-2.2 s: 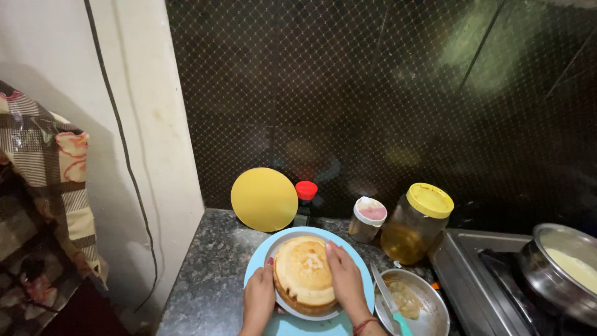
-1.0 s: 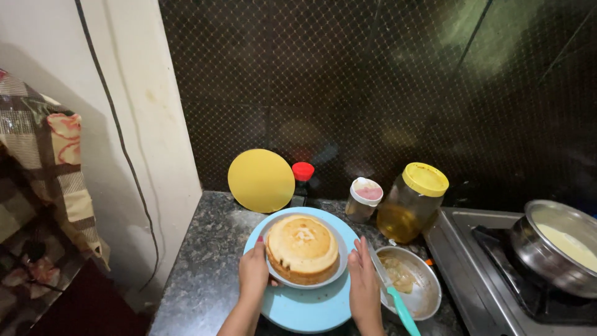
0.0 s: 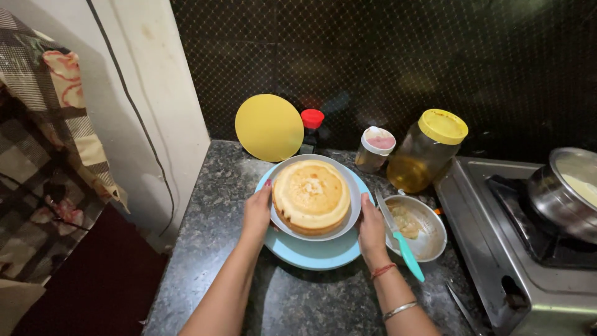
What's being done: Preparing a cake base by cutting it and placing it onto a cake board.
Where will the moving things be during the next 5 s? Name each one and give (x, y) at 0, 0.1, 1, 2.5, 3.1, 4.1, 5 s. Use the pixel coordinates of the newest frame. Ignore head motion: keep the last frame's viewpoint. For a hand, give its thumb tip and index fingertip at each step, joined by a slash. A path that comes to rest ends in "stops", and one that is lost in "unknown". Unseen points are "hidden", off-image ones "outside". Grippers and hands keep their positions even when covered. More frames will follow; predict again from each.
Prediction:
round sponge cake on grey plate: (312, 196) (311, 197) (247, 177) (236, 186) (241, 181) stops
light blue cake turntable: (313, 245) (313, 245) (313, 245) (313, 245) (324, 223) (281, 259) (280, 251)
knife with teal handle: (397, 234) (397, 234) (397, 234) (397, 234) (396, 223) (350, 208) (382, 227)
round metal cake pan: (414, 229) (414, 229) (414, 229) (414, 229) (414, 229) (369, 215) (374, 216)
left hand: (266, 184)/(278, 196) (266, 184)/(278, 194) (195, 188)/(207, 191) (198, 201)/(202, 206) (271, 230)/(281, 238) (218, 261)/(226, 257) (215, 254)/(223, 246)
right hand: (371, 196)/(351, 192) (368, 196)/(352, 192) (348, 203)/(341, 200) (318, 279)/(299, 237) (397, 236)/(404, 225) (354, 228)/(354, 211) (382, 239)/(389, 230)

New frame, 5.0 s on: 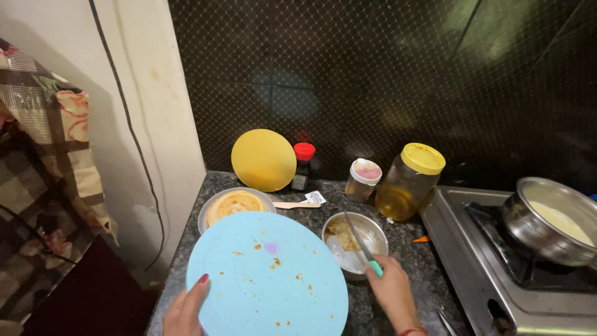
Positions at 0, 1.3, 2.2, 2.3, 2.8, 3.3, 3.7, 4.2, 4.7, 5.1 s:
light blue cake turntable: (268, 279) (289, 262) (295, 265) (294, 264) (293, 262) (292, 258) (288, 258) (287, 257) (289, 254) (290, 250)
knife with teal handle: (367, 253) (363, 268) (354, 281) (333, 294) (339, 310) (358, 294) (356, 285) (359, 313) (360, 296) (360, 284)
left hand: (203, 282)/(211, 275) (231, 246)/(239, 243) (240, 247)/(247, 241) (240, 247)/(246, 243) (237, 243)/(246, 241) (237, 239)/(248, 240) (236, 243)/(248, 244) (236, 240)/(250, 243) (237, 239)/(249, 243) (241, 239)/(253, 244)
right hand: (368, 266)/(375, 257) (383, 287)/(370, 271) (368, 302)/(355, 274) (361, 318)/(342, 293) outside/(364, 323) (388, 324)/(369, 296) (387, 317)/(374, 292) outside/(377, 316) (392, 323)/(378, 304) (379, 307)/(369, 286)

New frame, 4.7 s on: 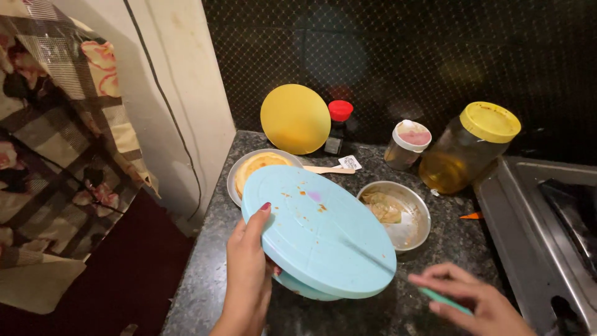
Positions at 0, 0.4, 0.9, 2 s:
knife with teal handle: (397, 275) (398, 264) (351, 272) (339, 245)
left hand: (264, 209)/(277, 212) (268, 209)/(281, 214) (246, 203)/(272, 205) (257, 226)/(267, 217)
right hand: (432, 307)/(416, 284) (418, 288)/(407, 264) (385, 294)/(369, 273) (361, 278)/(351, 254)

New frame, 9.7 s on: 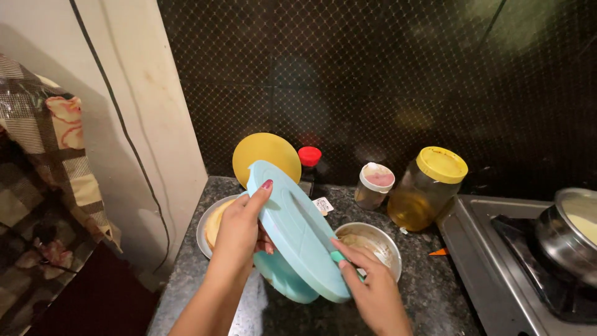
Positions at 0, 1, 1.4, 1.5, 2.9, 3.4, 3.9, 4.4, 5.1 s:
knife with teal handle: (326, 243) (319, 226) (338, 250) (347, 255) (355, 253) (329, 253) (340, 252) (349, 247) (346, 231)
left hand: (266, 185)/(273, 208) (272, 188)/(286, 212) (272, 185)/(286, 208) (271, 183)/(285, 208) (256, 170)/(271, 196) (253, 170)/(271, 194) (256, 169)/(273, 195) (256, 169)/(272, 195) (266, 173)/(272, 197)
right hand: (342, 263)/(335, 241) (331, 248)/(328, 219) (348, 273)/(345, 243) (354, 275)/(351, 247) (372, 280)/(362, 255) (360, 278)/(346, 251) (363, 276)/(352, 251) (361, 274)/(354, 248) (356, 260)/(352, 235)

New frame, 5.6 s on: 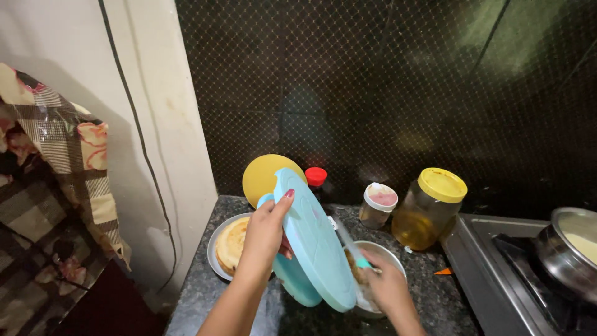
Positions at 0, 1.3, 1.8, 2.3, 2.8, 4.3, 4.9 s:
light blue cake turntable: (313, 241) (312, 241) (313, 241) (312, 242) (312, 243) (318, 270) (321, 284)
knife with teal handle: (353, 247) (427, 291) (433, 301) (427, 302) (440, 313) (438, 263) (392, 253)
round metal cake pan: (375, 266) (375, 266) (375, 266) (375, 266) (375, 266) (394, 281) (390, 276)
left hand: (289, 193)/(292, 215) (282, 194)/(288, 217) (283, 193)/(289, 217) (282, 195)/(289, 218) (281, 196)/(287, 219) (267, 240)/(281, 245) (254, 274)/(278, 285)
right hand: (367, 270)/(365, 251) (441, 316)/(438, 295) (454, 329)/(444, 306) (449, 329)/(436, 309) (460, 334)/(451, 320) (433, 273)/(444, 270) (388, 265)/(396, 254)

